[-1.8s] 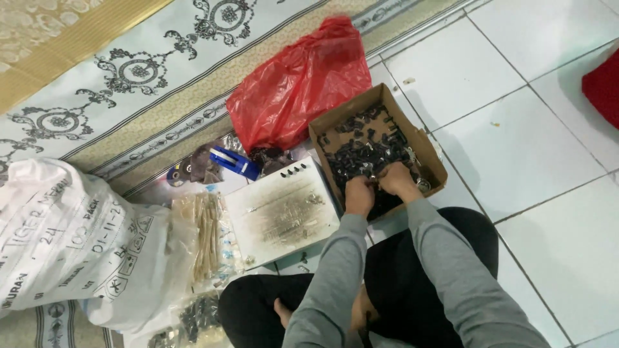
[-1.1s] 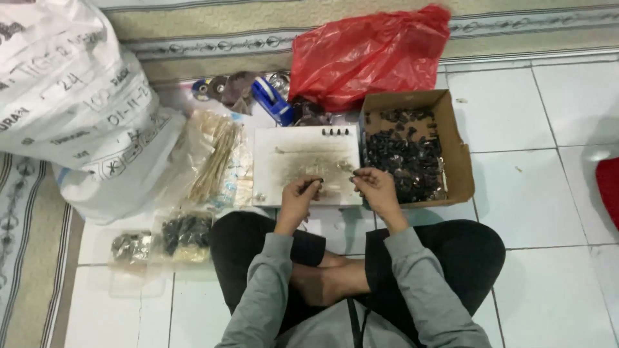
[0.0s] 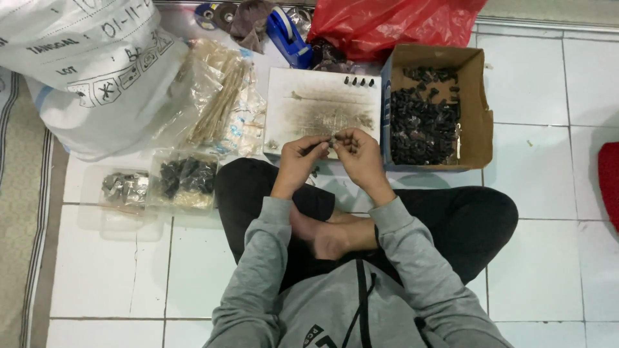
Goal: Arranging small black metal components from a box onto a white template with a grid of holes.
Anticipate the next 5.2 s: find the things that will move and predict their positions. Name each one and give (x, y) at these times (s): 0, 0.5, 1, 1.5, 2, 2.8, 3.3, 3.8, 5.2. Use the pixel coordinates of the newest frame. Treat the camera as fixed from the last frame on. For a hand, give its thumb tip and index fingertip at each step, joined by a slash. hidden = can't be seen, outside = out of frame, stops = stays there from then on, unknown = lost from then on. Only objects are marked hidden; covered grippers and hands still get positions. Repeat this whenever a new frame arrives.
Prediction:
small black metal component: (330, 142) (336, 147) (340, 149) (341, 128) (334, 84) stops
left hand: (328, 145)/(328, 138) (333, 148)/(335, 141) (341, 148)/(342, 143) (341, 129)/(345, 120) (334, 85)/(336, 78) (336, 88)/(336, 80) (333, 120)/(336, 107) (346, 163)/(352, 147) (423, 137)/(426, 133)
right hand: (336, 145)/(335, 137) (341, 147)/(341, 146) (350, 148)/(347, 151) (347, 127)/(348, 128) (339, 111)/(341, 93) (337, 114)/(339, 93) (338, 131)/(346, 108) (353, 175)/(351, 152) (435, 137)/(434, 134)

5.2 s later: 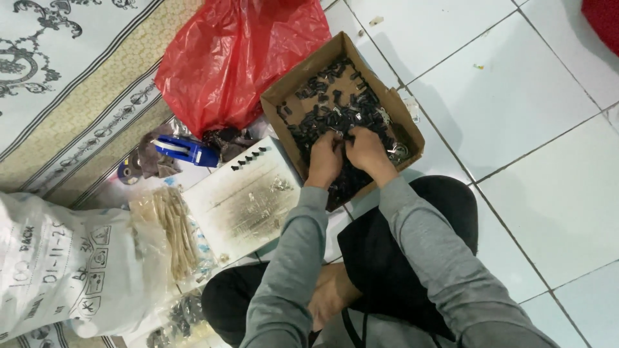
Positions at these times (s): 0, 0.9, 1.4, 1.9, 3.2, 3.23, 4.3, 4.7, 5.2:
small black metal component: hidden hidden (257, 251) (231, 286) (229, 287) (228, 285) (175, 256) (181, 215) (185, 211)
left hand: (340, 146)/(341, 139) (337, 152)/(340, 152) (276, 224)/(277, 213) (252, 259)/(254, 249) (252, 256)/(253, 247) (251, 256)/(253, 247) (214, 226)/(212, 219) (217, 194)/(212, 189) (219, 194)/(211, 187)
right hand: (349, 140)/(352, 131) (356, 137)/(356, 137) (320, 183)/(320, 174) (261, 247)/(261, 241) (260, 245)/(264, 243) (260, 244)/(264, 242) (246, 216)/(245, 202) (248, 205)/(242, 182) (241, 209)/(235, 182)

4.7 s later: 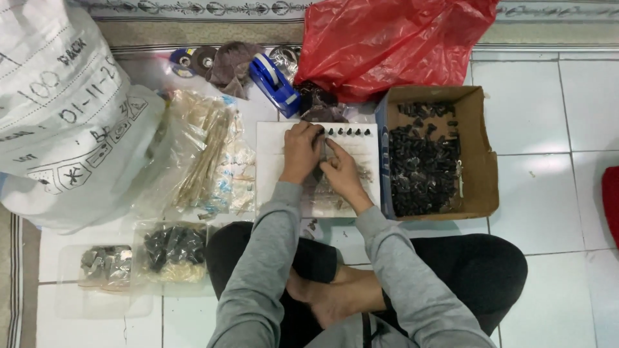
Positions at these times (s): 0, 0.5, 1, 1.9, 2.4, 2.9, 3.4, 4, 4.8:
small black metal component: hidden hidden hidden hidden hidden hidden hidden (422, 171) (371, 236)
left hand: (321, 137)/(322, 129) (322, 137)/(320, 127) (331, 189)/(331, 171) (406, 214)/(408, 202) (394, 177)/(396, 174) (387, 180)/(387, 179) (416, 188)/(422, 182) (418, 180)/(419, 178) (364, 240)/(368, 239)
right hand: (326, 164)/(329, 141) (324, 163)/(327, 137) (334, 192)/(338, 163) (406, 201)/(406, 190) (405, 189)/(404, 186) (400, 189)/(396, 189) (411, 178)/(407, 176) (425, 178)/(421, 174) (376, 232)/(369, 235)

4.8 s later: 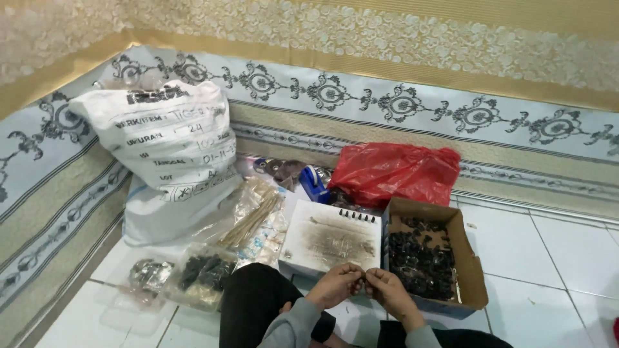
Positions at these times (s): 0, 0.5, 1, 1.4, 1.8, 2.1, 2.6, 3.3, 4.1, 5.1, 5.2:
small black metal component: (364, 275) (343, 276) (338, 265) (341, 270) (344, 266) (341, 265) (339, 238) (344, 238) (340, 240) (327, 221) (327, 215)
left hand: (358, 273)/(361, 273) (336, 279)/(339, 274) (330, 267)/(333, 267) (335, 271)/(338, 272) (338, 271)/(341, 267) (335, 267)/(339, 262) (338, 238)/(340, 236) (339, 236)/(342, 234) (338, 238)/(340, 235) (329, 222)/(329, 217) (329, 217)/(329, 212)
right hand: (368, 274)/(363, 278) (347, 272)/(343, 281) (349, 262)/(344, 272) (352, 269)/(348, 278) (352, 268)/(347, 275) (349, 265)/(345, 272) (357, 241)/(354, 244) (351, 239)/(348, 241) (344, 242)/(342, 243) (339, 235)/(340, 230) (338, 236)/(338, 232)

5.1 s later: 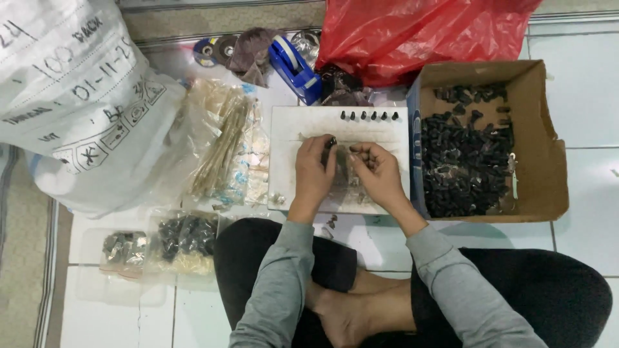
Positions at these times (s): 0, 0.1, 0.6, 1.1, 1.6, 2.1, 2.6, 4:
small black metal component: (332, 142) (329, 131) (332, 113) (333, 120) stops
left hand: (335, 147)/(333, 138) (333, 137)/(333, 128) (334, 118)/(333, 110) (331, 127)/(329, 114) (353, 202)/(355, 179) (444, 193)/(447, 184) (456, 180)/(455, 177) (387, 212)/(391, 205)
right hand: (353, 158)/(353, 149) (351, 159)/(350, 151) (348, 164)/(346, 156) (350, 166)/(348, 158) (360, 192)/(356, 180) (479, 196)/(476, 192) (482, 179)/(472, 176) (391, 200)/(388, 191)

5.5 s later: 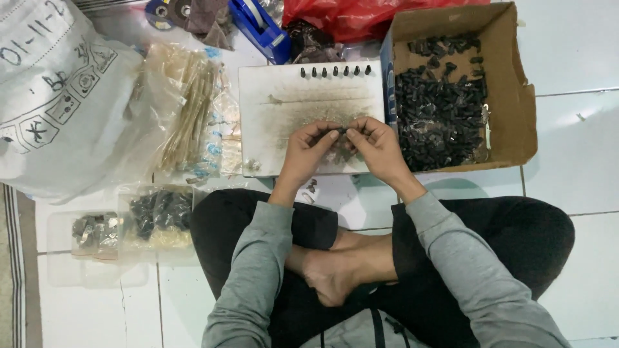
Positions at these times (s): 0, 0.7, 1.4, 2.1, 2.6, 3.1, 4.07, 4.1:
small black metal component: (342, 130) (343, 135) (317, 111) (290, 65) (295, 67) stops
left hand: (337, 134)/(340, 128) (338, 138)/(340, 130) (311, 119)/(313, 106) (291, 71)/(289, 64) (290, 80)/(281, 65) (341, 159)/(342, 142) (431, 121)/(428, 124) (430, 121)/(426, 124)
right hand: (350, 130)/(346, 131) (349, 137)/(348, 137) (325, 110)/(326, 110) (309, 111)/(311, 93) (309, 124)/(314, 100) (357, 179)/(348, 149) (453, 126)/(450, 120) (453, 126)/(451, 120)

